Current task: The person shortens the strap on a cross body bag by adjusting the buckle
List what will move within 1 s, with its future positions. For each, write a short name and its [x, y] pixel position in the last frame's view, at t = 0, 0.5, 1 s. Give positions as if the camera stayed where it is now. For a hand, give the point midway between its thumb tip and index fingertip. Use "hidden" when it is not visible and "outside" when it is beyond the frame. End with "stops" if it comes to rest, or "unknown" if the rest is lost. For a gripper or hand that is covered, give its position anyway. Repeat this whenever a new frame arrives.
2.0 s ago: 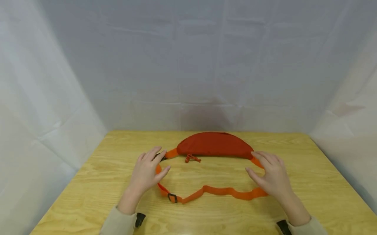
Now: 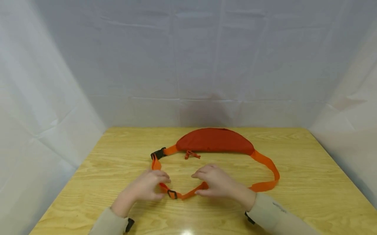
right hand: [188, 182] [185, 191] [186, 194]

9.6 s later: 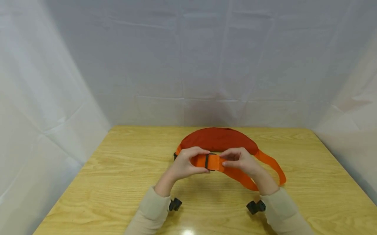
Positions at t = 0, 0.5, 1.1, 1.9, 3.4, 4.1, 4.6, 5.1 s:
left hand: [205, 162] [204, 162] [204, 162] [206, 163] [208, 164] [207, 161] [206, 160] [201, 154]

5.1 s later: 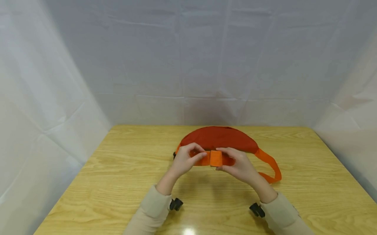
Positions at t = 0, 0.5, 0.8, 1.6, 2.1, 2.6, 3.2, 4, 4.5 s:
left hand: [201, 152] [200, 154] [200, 156] [198, 155] [189, 156] [184, 158] [183, 160] [171, 155] [167, 156]
right hand: [211, 158] [211, 158] [211, 158] [210, 160] [211, 160] [210, 163] [208, 166] [215, 163] [210, 164]

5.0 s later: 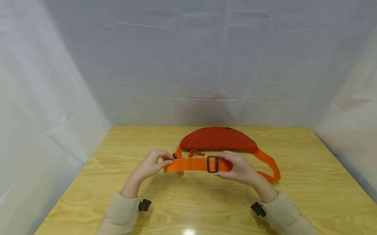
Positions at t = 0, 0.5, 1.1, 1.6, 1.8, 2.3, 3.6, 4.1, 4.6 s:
left hand: [170, 160] [179, 162] [196, 158] [204, 162] [205, 162] [204, 162] [205, 165] stops

